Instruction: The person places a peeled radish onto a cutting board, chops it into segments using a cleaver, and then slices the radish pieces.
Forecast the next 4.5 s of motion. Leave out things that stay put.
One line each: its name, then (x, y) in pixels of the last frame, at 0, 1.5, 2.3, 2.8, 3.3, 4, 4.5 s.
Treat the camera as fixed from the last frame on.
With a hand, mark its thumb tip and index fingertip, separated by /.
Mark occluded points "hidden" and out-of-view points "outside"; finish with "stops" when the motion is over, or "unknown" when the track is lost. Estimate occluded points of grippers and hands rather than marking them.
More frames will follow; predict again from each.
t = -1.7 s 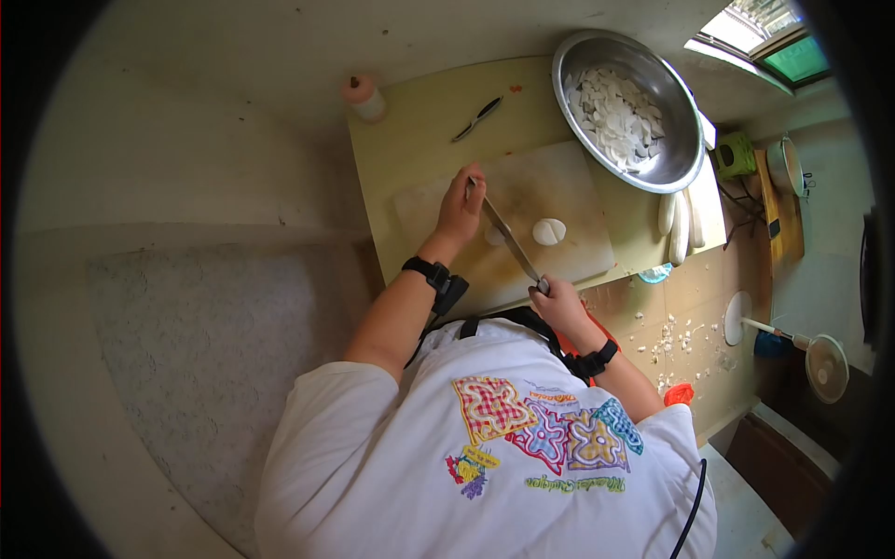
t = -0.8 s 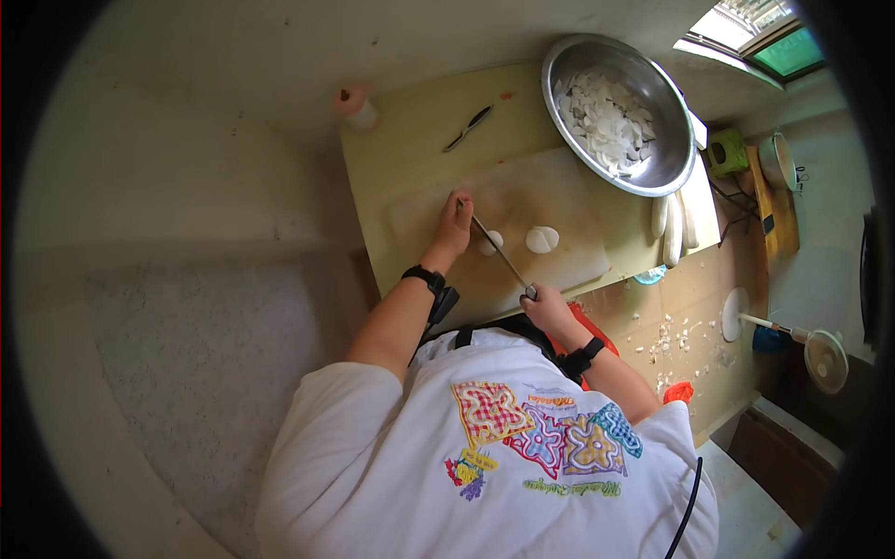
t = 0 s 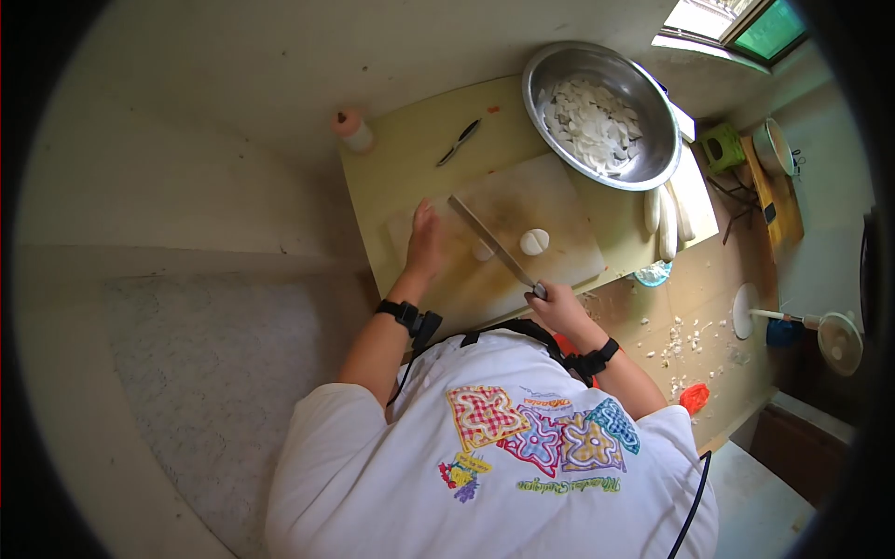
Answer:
steel cleaver: (495, 246) (585, 235) (576, 232) stops
pointed white radish half: (482, 252) (433, 224) (434, 225) (436, 215) stops
left hand: (445, 220)/(433, 204) (420, 227)/(422, 224) (413, 220)/(418, 225) (419, 216)/(418, 204) (436, 225)/(425, 211) (533, 255)/(518, 224) (458, 283)/(450, 255)
right hand: (529, 299)/(539, 300) (594, 279)/(601, 292) (587, 279)/(593, 286) stops

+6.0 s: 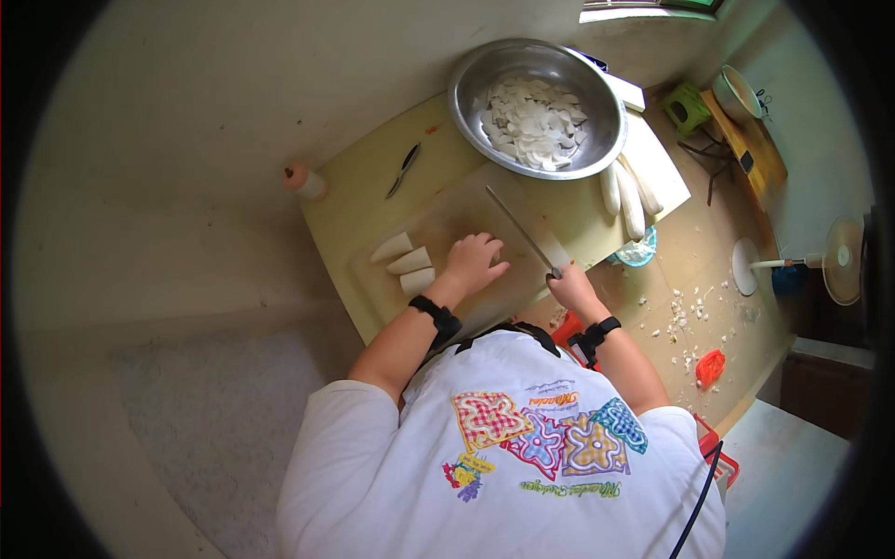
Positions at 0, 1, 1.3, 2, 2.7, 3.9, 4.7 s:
steel cleaver: (526, 233) (514, 247) (500, 254) (494, 260) (491, 259) stops
left hand: (505, 269)/(500, 248) (490, 276)/(482, 260) stops
right hand: (550, 277)/(557, 281) (543, 292)/(551, 298) (530, 296)/(540, 301) (528, 297)/(532, 299) (525, 294)/(529, 296) (521, 286)/(528, 288) (520, 291)/(534, 298)

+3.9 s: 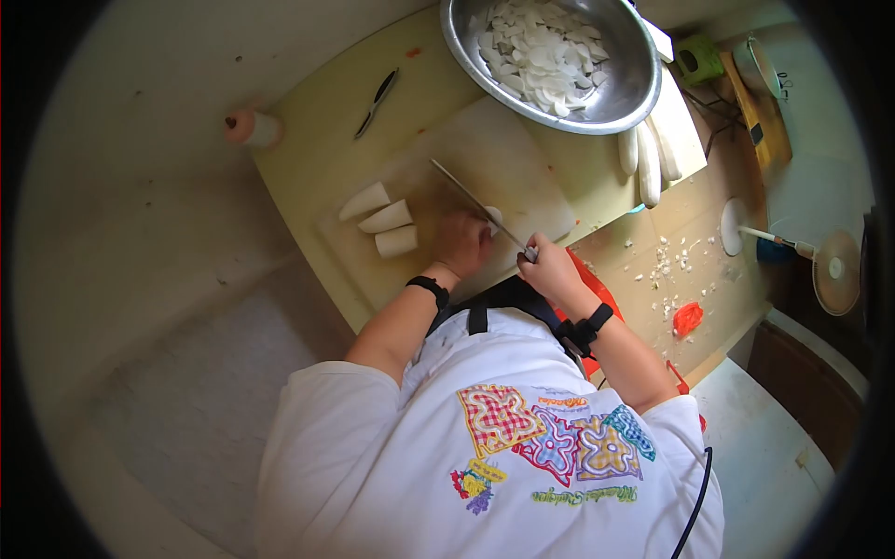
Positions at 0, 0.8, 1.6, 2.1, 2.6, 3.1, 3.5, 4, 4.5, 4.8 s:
right hand: (523, 256)/(529, 257) (523, 266)/(538, 274) (524, 267)/(532, 271) (521, 261)/(528, 269) (522, 256)/(527, 262) (521, 258)/(525, 264) (519, 256)/(525, 259) (521, 267)/(530, 271) stops

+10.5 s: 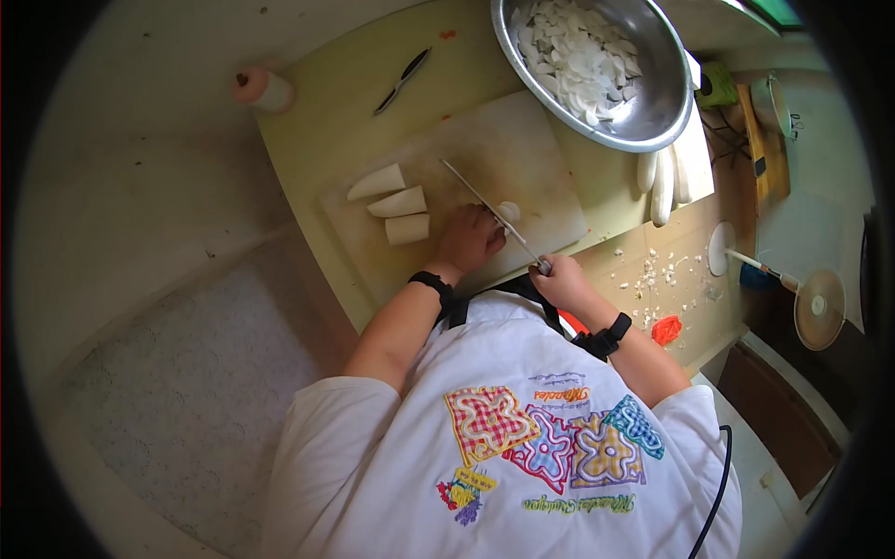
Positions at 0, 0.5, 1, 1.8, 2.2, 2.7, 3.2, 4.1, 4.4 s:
steel cleaver: (498, 215) (493, 211) (498, 208) (499, 215) (504, 218) (502, 217) (497, 204) (523, 207) (513, 220)
right hand: (534, 272)/(538, 276) (532, 266)/(534, 271) (535, 265)/(541, 270) (536, 274)/(543, 277) (542, 277)/(544, 280) (540, 274)/(543, 279) (536, 261)/(545, 268) (558, 272)/(568, 280) (546, 278)/(550, 278)

